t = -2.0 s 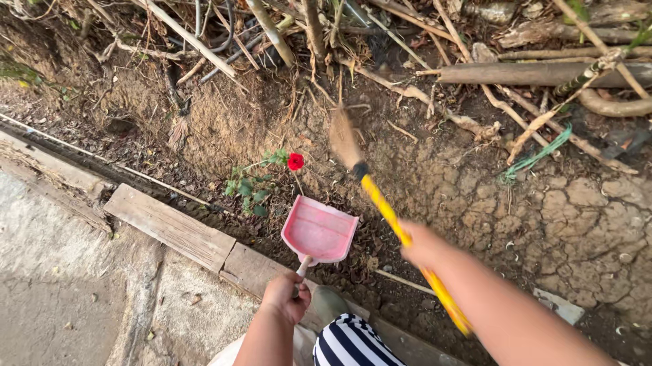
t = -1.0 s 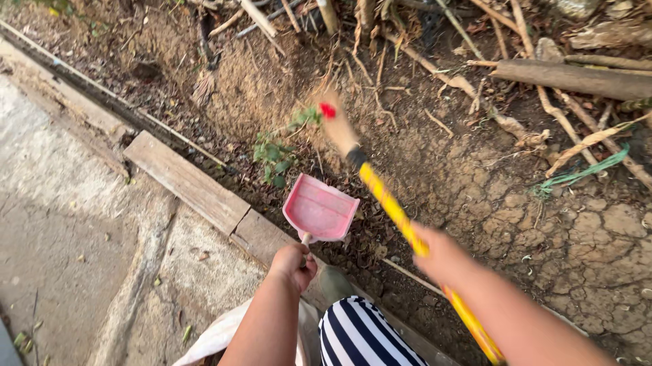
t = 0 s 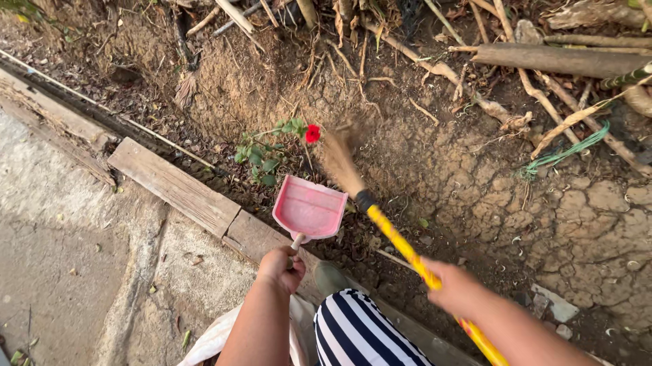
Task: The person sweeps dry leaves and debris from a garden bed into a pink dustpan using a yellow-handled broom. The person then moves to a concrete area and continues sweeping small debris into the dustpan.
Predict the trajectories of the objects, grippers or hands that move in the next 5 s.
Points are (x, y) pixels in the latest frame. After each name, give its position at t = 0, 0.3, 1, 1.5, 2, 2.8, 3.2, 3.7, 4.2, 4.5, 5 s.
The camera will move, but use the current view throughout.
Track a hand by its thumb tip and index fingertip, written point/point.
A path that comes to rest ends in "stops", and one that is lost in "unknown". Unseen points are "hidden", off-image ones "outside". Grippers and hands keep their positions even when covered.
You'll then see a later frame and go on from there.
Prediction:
yellow-handled broom: (399, 242) (413, 228) (416, 240) (473, 225) (466, 228) (481, 224) (487, 231) (442, 249) (461, 222) (442, 242) (431, 254)
pink dustpan: (309, 212) (306, 213) (302, 212) (313, 205) (329, 212) (338, 210) (335, 210) (340, 210) (328, 208) stops
left hand: (292, 249)/(294, 248) (292, 249)/(292, 247) (290, 244)/(295, 237) (293, 241)/(293, 242) (304, 241)/(303, 242) (310, 239)/(308, 241) (310, 239)/(309, 240) (312, 237)/(311, 239) (310, 239)/(311, 237) (309, 238)/(308, 238) (305, 238)/(304, 236)
right hand: (433, 298)/(423, 261) (437, 289)/(435, 249) (429, 296)/(430, 259) (480, 293)/(488, 258) (487, 305)/(492, 264) (482, 284)/(492, 247) (497, 302)/(506, 262) (453, 311)/(458, 272) (457, 263)/(463, 230) (465, 309)/(466, 262) (461, 324)/(456, 281)

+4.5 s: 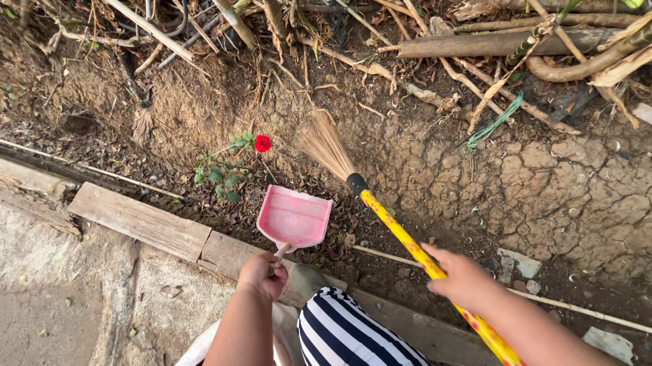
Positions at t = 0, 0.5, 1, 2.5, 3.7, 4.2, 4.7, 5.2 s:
yellow-handled broom: (397, 230) (391, 243) (384, 211) (347, 212) (326, 207) (318, 187) (312, 175) (350, 189)
pink dustpan: (293, 222) (290, 220) (282, 226) (293, 242) (284, 232) (272, 235) (276, 230) (271, 229)
left hand: (275, 255)/(275, 256) (271, 256)/(270, 255) (270, 264)/(268, 261) (296, 276)/(294, 273) (287, 272)/(285, 271) (283, 271)/(281, 271) (285, 265)/(283, 265) (281, 264)/(281, 264)
right hand: (429, 288)/(422, 244) (429, 303)/(419, 264) (398, 250)/(394, 218) (390, 261)/(373, 225) (351, 232)/(333, 208) (339, 216)/(328, 187) (330, 207)/(321, 181) (383, 237)/(372, 203)

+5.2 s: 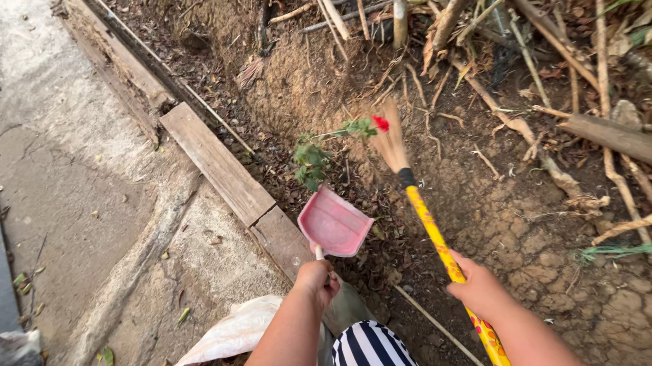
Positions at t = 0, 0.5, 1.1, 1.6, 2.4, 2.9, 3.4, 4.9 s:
yellow-handled broom: (431, 228) (450, 227) (419, 233) (401, 234) (403, 236) (409, 231) (414, 195) (448, 314)
pink dustpan: (333, 227) (339, 229) (329, 241) (333, 235) (335, 238) (336, 225) (333, 224) (343, 210)
left hand: (331, 264)/(329, 264) (329, 265)/(327, 264) (319, 274)/(318, 274) (316, 276)/(314, 274) (316, 275)/(315, 275) (318, 262)/(317, 262) (320, 259)/(318, 256) (319, 243)/(323, 240)
right hand: (448, 289)/(446, 250) (467, 294)/(474, 252) (435, 295)/(437, 254) (409, 269)/(399, 236) (426, 288)/(424, 247) (419, 274)/(417, 242) (415, 239)/(418, 209) outside/(457, 331)

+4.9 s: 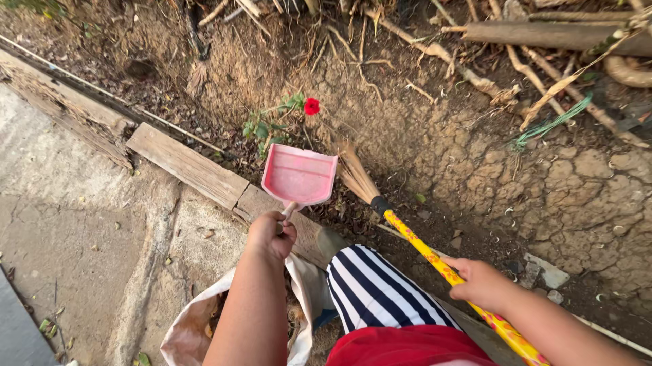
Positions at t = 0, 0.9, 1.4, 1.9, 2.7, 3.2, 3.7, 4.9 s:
yellow-handled broom: (423, 249) (447, 267) (467, 297) (488, 322) (503, 347) (495, 330) (487, 308) (425, 300)
pink dustpan: (298, 179) (317, 208) (334, 213) (330, 209) (338, 206) (352, 204) (342, 194) (296, 177)
left hand: (282, 215)/(287, 212) (292, 239)/(290, 240) (302, 240)/(301, 241) (295, 226)/(292, 227) (298, 225)/(296, 227) (299, 218)/(297, 219) (289, 212)/(287, 216) (256, 204)/(256, 205)
right hand: (453, 296)/(436, 262) (475, 285)/(461, 279) (500, 318)/(490, 317) (524, 357)/(503, 346) outside (481, 350)/(483, 343) (471, 316)/(473, 317) (423, 321)/(418, 294)

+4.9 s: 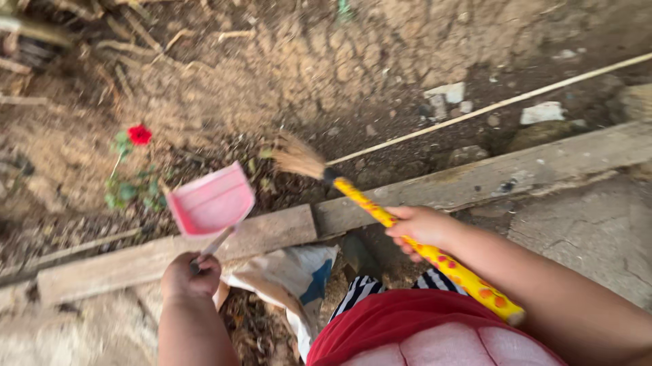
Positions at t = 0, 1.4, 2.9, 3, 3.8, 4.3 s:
yellow-handled broom: (382, 216) (469, 182) (429, 202) (445, 213) (452, 218) (469, 233)
pink dustpan: (212, 204) (314, 171) (307, 167) (302, 169) (304, 164) (307, 160)
left hand: (195, 255)/(197, 256) (276, 207)/(275, 208) (273, 196)/(273, 197) (270, 198)/(270, 199) (265, 195)/(263, 196) (268, 180)/(267, 181)
right hand: (390, 235)/(377, 214) (477, 212)/(466, 185) (434, 225)/(423, 197) (457, 240)/(452, 210) (461, 250)/(460, 215) (470, 255)/(473, 223)

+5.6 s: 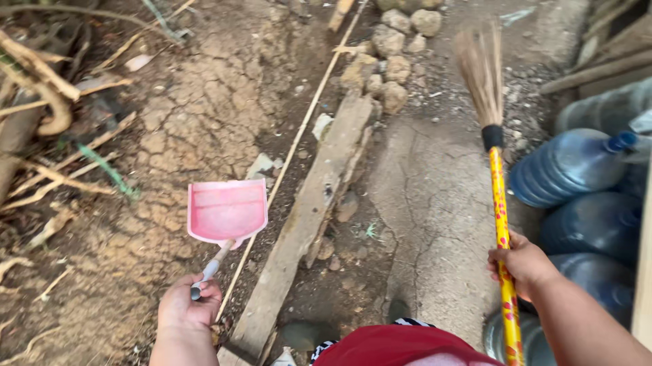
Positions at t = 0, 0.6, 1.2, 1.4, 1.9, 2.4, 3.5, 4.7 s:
yellow-handled broom: (499, 193) (492, 248) (517, 244) (516, 242) (531, 306) (515, 318) (489, 248) (498, 308)
pink dustpan: (227, 215) (308, 153) (388, 191) (401, 208) (394, 209) (395, 211) (384, 243) (365, 257)
left hand: (199, 275)/(202, 275) (250, 229)/(257, 228) (327, 242)/(330, 240) (367, 230)/(366, 229) (387, 224)/(386, 224) (381, 218)/(382, 221) (371, 260)/(370, 259) (369, 276)/(369, 280)
right hand: (490, 252)/(493, 239) (511, 303)/(508, 303) (522, 282)/(527, 269) (525, 278)/(530, 262) outside/(583, 362) outside (538, 289)/(516, 264) outside/(533, 337)

